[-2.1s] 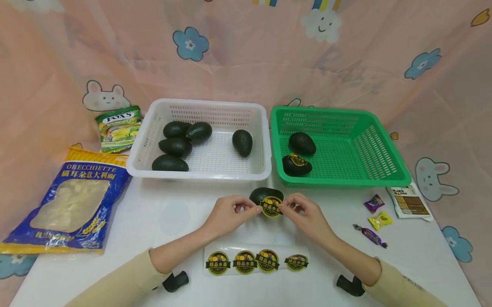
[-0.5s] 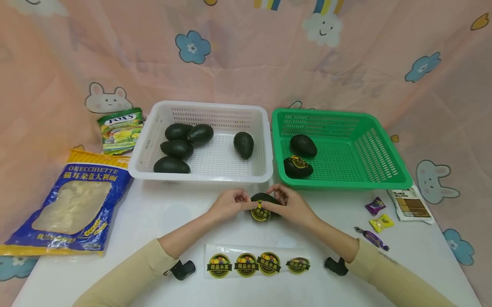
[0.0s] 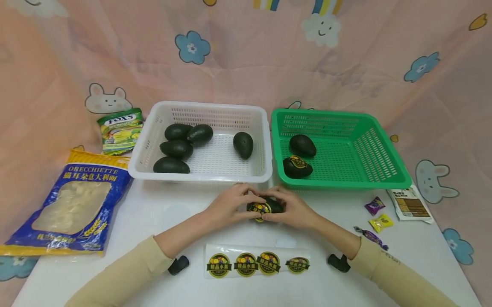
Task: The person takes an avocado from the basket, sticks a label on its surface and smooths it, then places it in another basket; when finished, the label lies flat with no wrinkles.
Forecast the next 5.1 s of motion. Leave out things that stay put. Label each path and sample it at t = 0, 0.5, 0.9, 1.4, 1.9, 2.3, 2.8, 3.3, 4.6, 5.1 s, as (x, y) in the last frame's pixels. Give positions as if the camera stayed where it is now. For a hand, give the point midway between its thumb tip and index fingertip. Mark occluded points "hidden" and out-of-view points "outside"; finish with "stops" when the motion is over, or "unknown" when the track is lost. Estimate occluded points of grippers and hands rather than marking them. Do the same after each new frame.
dark green avocado: (265, 207) (265, 211) (264, 212) (299, 195) (317, 170) (309, 174) stops
dark green avocado: (243, 145) (243, 145) (243, 145) (243, 145) (243, 145) (243, 145) (243, 145) (243, 145) (222, 170) (230, 156)
round black and gold label: (261, 211) (261, 213) (262, 212) (294, 192) (319, 167) (306, 171) stops
left hand: (263, 209) (265, 216) (264, 216) (298, 197) (321, 171) (314, 172) (245, 193) (215, 182) stops
right hand: (262, 206) (265, 208) (299, 193) (319, 189) (319, 190) (319, 190) (319, 191) (250, 180) (217, 170) (225, 156)

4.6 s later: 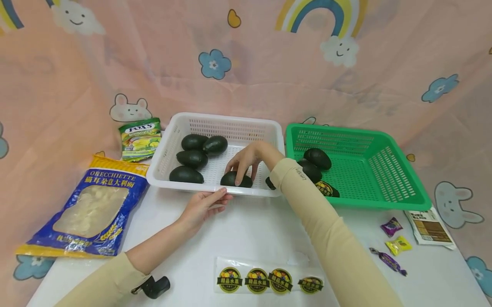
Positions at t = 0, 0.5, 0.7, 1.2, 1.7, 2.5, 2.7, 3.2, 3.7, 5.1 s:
dark green avocado: (236, 180) (247, 166) (267, 176) (295, 230) (288, 228) stops
left hand: (230, 194) (230, 193) (230, 193) (230, 193) (230, 192) (230, 192) (230, 192) (230, 193) (274, 257) (276, 271)
right hand: (231, 180) (241, 167) (261, 178) (291, 230) (283, 228) (281, 227) (279, 228) (280, 226) (306, 230) (308, 259)

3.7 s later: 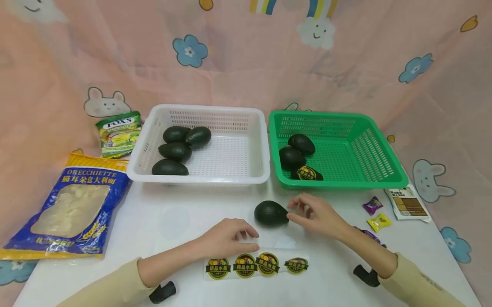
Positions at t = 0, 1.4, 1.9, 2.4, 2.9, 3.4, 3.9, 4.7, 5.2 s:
round black and gold label: hidden hidden hidden hidden hidden hidden hidden (269, 228) (270, 215)
white sheet of labels: (257, 263) (257, 263) (257, 263) (257, 263) (257, 263) (257, 262) (253, 248) (237, 229) (249, 252)
left hand: (259, 244) (262, 257) (263, 256) (263, 256) (263, 257) (264, 256) (254, 247) (247, 228) (254, 252)
right hand: (290, 215) (293, 243) (288, 243) (288, 245) (287, 248) (288, 249) (280, 234) (272, 228) (276, 213)

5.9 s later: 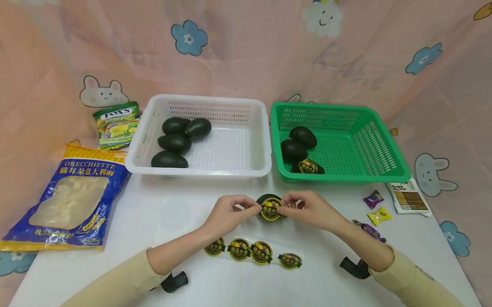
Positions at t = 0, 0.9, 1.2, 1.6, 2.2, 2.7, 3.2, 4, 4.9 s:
dark green avocado: (271, 206) (271, 206) (272, 206) (272, 207) (277, 210) (310, 146) (310, 149) (317, 143) (317, 143)
round black and gold label: (271, 209) (270, 208) (270, 208) (269, 208) (275, 210) (309, 143) (321, 150) (322, 138) (322, 138)
left hand: (262, 211) (261, 210) (263, 209) (272, 209) (278, 212) (313, 146) (311, 150) (216, 177) (214, 178)
right hand: (281, 210) (284, 209) (279, 202) (280, 206) (328, 181) (328, 183) (327, 184) (325, 186) (181, 146)

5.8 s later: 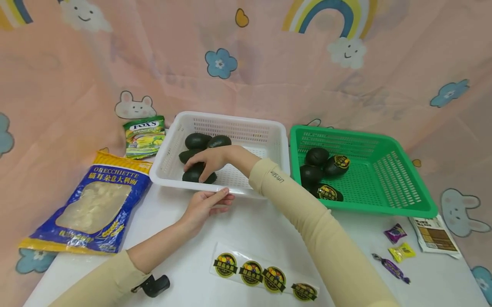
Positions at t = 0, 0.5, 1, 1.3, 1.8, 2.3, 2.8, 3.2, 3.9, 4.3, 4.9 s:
dark green avocado: (199, 175) (218, 177) (241, 165) (284, 197) (293, 245) (294, 245) stops
round black and gold label: (225, 264) (225, 264) (225, 264) (225, 264) (225, 264) (225, 264) (243, 258) (255, 257) (258, 265) (263, 263) (296, 241)
white sheet of labels: (264, 275) (264, 275) (264, 275) (264, 275) (264, 275) (264, 275) (280, 276) (287, 267) (290, 265) (293, 271) (296, 277)
left hand: (231, 193) (231, 194) (231, 194) (231, 193) (231, 193) (233, 263) (245, 266) (250, 269) (255, 254) (258, 260) (277, 243)
right hand: (194, 177) (210, 181) (231, 169) (276, 199) (286, 245) (285, 244) (271, 256) (271, 260) (270, 264) (280, 260) (308, 240)

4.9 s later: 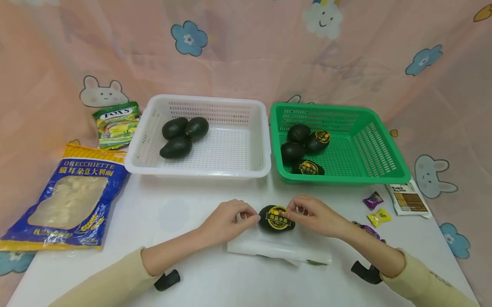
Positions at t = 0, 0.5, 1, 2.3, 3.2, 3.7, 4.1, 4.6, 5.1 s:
dark green avocado: (276, 219) (276, 219) (276, 218) (278, 219) (311, 151) (315, 157) (321, 157) stops
round black and gold label: (278, 218) (276, 218) (274, 219) (276, 219) (315, 149) (323, 151) stops
left hand: (259, 222) (268, 218) (264, 219) (278, 223) (316, 149) (314, 152) (288, 169) (211, 177) (209, 176)
right hand: (288, 217) (287, 218) (286, 217) (315, 185) (317, 185) (317, 185) (317, 184) (315, 185) (239, 164)

